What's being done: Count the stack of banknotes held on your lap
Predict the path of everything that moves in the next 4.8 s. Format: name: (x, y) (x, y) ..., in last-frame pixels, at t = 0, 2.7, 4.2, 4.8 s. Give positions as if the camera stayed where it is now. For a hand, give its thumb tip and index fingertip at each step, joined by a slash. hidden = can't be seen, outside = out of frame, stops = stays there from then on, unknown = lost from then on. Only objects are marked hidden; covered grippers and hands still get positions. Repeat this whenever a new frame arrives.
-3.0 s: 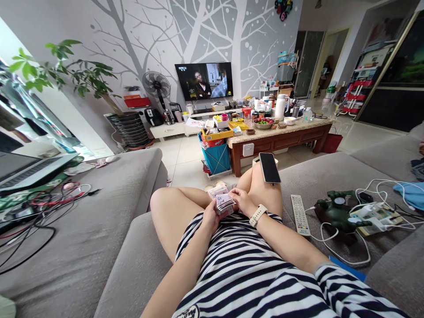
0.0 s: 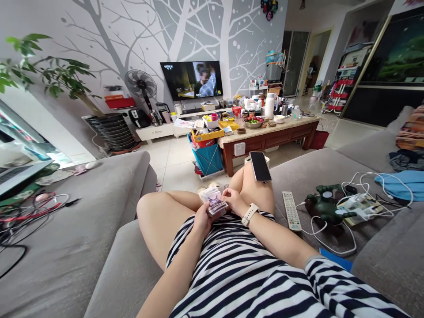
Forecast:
right hand: (218, 197)/(224, 197) (225, 180)/(222, 181) (218, 197)/(221, 198) (218, 198)/(219, 198)

